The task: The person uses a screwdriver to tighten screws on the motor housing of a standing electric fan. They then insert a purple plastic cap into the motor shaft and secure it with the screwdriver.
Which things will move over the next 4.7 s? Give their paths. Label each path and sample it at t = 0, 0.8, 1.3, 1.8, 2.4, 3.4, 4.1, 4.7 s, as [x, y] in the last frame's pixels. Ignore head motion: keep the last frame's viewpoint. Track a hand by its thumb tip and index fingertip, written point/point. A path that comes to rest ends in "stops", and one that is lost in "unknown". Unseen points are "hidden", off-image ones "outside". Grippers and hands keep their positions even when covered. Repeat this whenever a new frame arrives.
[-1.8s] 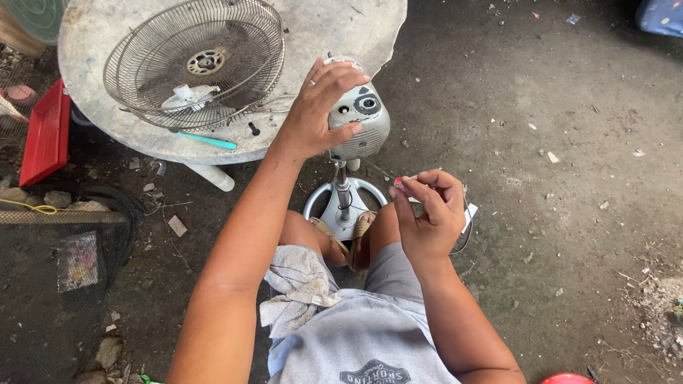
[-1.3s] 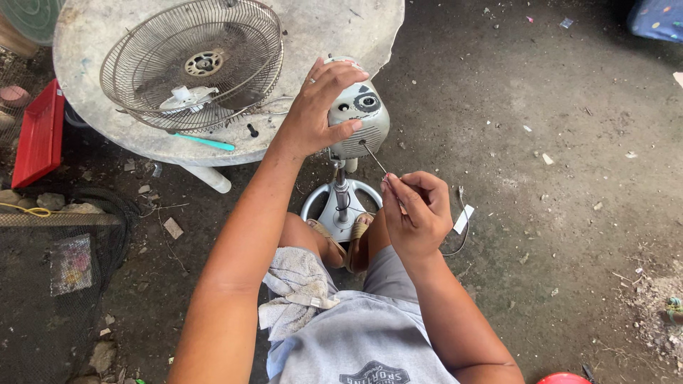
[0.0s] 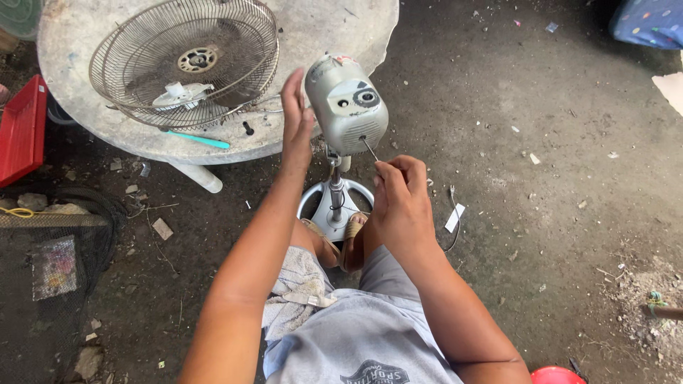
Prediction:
red-handled screwdriver: [380, 163] [383, 173] [397, 174] [408, 172] [416, 173] [409, 177] [414, 169] [403, 167]
silver standing fan with motor housing: [348, 107] [350, 108] [352, 107] [363, 111] [359, 109] [354, 109] [355, 104] [358, 104]
left hand: [313, 111]/[302, 71] [355, 163]/[331, 135] [360, 160]/[329, 136] [350, 161]/[337, 137] [355, 159]/[334, 138] [342, 156]/[331, 136] [377, 114]/[380, 86] [378, 117]/[380, 86]
right hand: [378, 179]/[378, 165] [377, 184]/[381, 179] [396, 180]/[401, 172] [403, 179]/[412, 170] [421, 166]/[425, 166] [404, 178]/[410, 172] [405, 169]/[419, 168] [394, 164]/[406, 163]

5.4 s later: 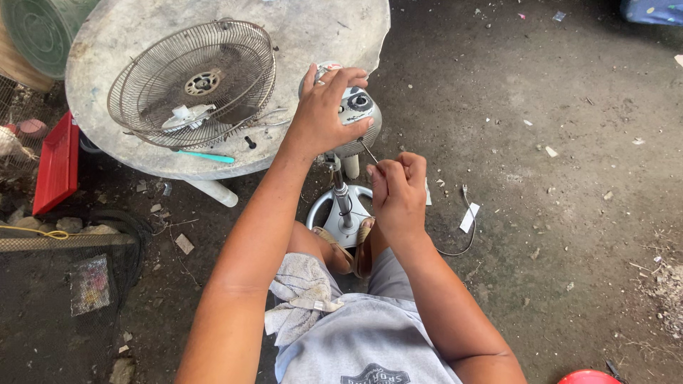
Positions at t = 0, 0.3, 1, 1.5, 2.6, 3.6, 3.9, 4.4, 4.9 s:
red-handled screwdriver: [380, 165] [379, 163] [385, 166] [383, 165] [383, 167] [362, 179] [364, 178] [358, 182] [363, 184]
silver standing fan with motor housing: [346, 114] [345, 113] [341, 112] [341, 112] [340, 112] [327, 110] [326, 113] [327, 111] [325, 106]
left hand: [368, 125]/[361, 76] [368, 123]/[359, 75] [367, 121]/[356, 78] [367, 121]/[356, 80] [367, 121]/[352, 80] [355, 167]/[362, 162] [351, 173]/[315, 127] [357, 170]/[362, 164] [364, 173]/[365, 173]
right hand: [371, 169]/[381, 165] [379, 174]/[382, 159] [385, 163]/[394, 163] [383, 160]/[387, 155] [379, 171]/[388, 160] [364, 201]/[362, 191] [365, 185]/[376, 189] [343, 200]/[374, 187] [351, 185]/[373, 201]

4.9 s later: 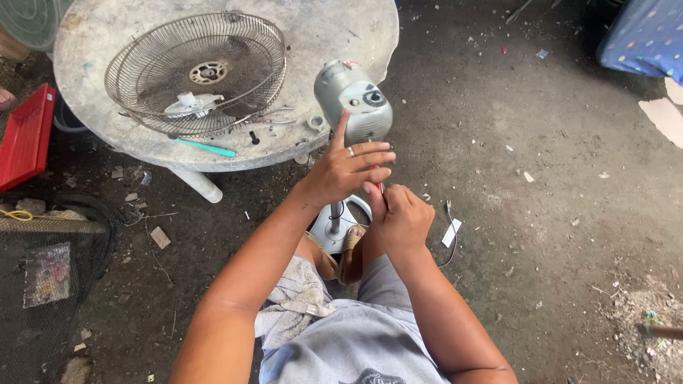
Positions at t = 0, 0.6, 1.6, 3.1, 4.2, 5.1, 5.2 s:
red-handled screwdriver: [380, 186] [386, 181] [395, 176] stops
left hand: [382, 176]/[383, 175] [380, 166]/[393, 164] [388, 167]/[395, 161] [375, 174]/[360, 124] [369, 156]/[358, 120] [375, 154]/[365, 117] [375, 153]/[364, 117]
right hand: [368, 186]/[388, 204] [381, 183]/[397, 192] [391, 185]/[401, 182] [399, 173]/[412, 199] [392, 175]/[403, 178] [390, 191]/[393, 166] [394, 191]/[393, 165]

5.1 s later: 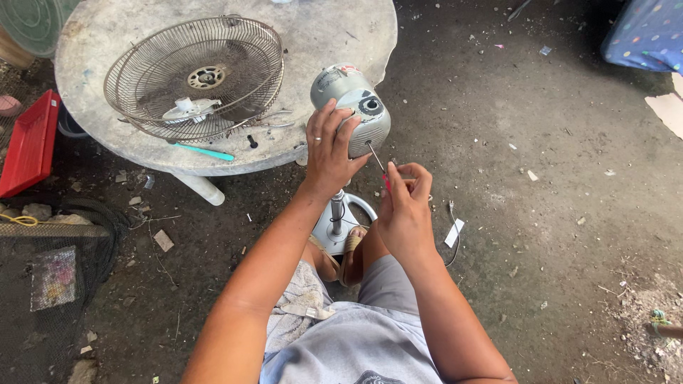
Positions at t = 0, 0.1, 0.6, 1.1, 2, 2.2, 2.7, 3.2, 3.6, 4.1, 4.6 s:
red-handled screwdriver: [386, 178] [387, 175] [392, 168] [388, 167] [387, 166] [389, 165] [386, 160] [381, 177] [366, 175] [374, 184] [384, 190]
left hand: [371, 155]/[358, 120] [370, 155]/[358, 119] [366, 154]/[355, 115] [364, 154]/[352, 110] [371, 164]/[345, 112] [309, 141]/[298, 116] [319, 136]/[342, 145] [325, 142]/[339, 142] [321, 139]/[345, 157] [316, 138]/[340, 155] [319, 137]/[339, 143]
right hand: [386, 193]/[388, 167] [390, 192]/[387, 167] [391, 173]/[396, 166] [387, 176]/[390, 168] [385, 182]/[381, 167] [390, 184]/[383, 165] [398, 193]/[391, 156] [380, 192]/[388, 176] [365, 180]/[369, 176] [374, 193]/[373, 176] [375, 196]/[386, 183]

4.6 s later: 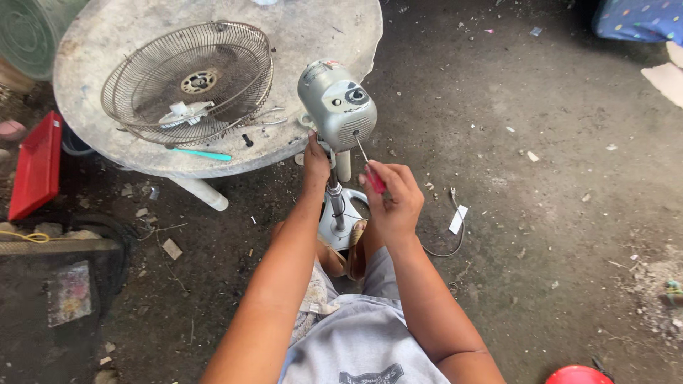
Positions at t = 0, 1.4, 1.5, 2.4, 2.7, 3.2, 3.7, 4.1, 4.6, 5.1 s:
red-handled screwdriver: [371, 171] [392, 170] [392, 171] [391, 163] [386, 159] [379, 161] [384, 163] [385, 163] [371, 162] [373, 168]
right hand: [364, 177]/[373, 162] [384, 174]/[393, 158] [383, 175]/[392, 158] [387, 170]/[395, 155] [382, 164]/[392, 152] [381, 174]/[378, 160] [378, 166]/[388, 163] [377, 163]/[391, 152] [369, 163]/[380, 170] [369, 172]/[373, 163]

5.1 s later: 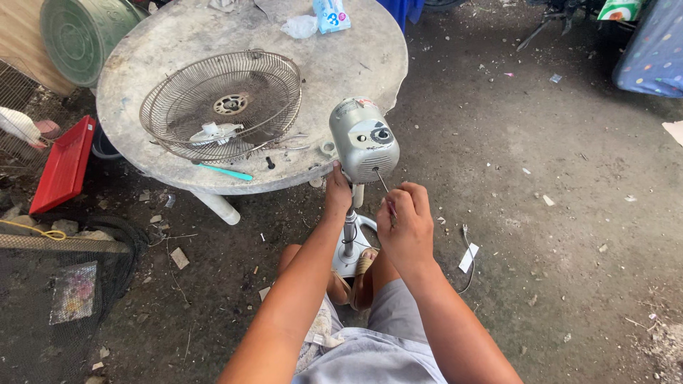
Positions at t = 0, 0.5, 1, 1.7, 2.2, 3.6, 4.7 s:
red-handled screwdriver: [390, 198] [385, 195] [378, 190] [391, 188] [385, 198] [401, 208] [392, 207]
right hand: [384, 202]/[390, 194] [378, 197]/[386, 201] [371, 206]/[378, 193] [392, 189]/[397, 184] [374, 209]/[366, 199] [399, 218]/[399, 212] [387, 200]/[395, 199]

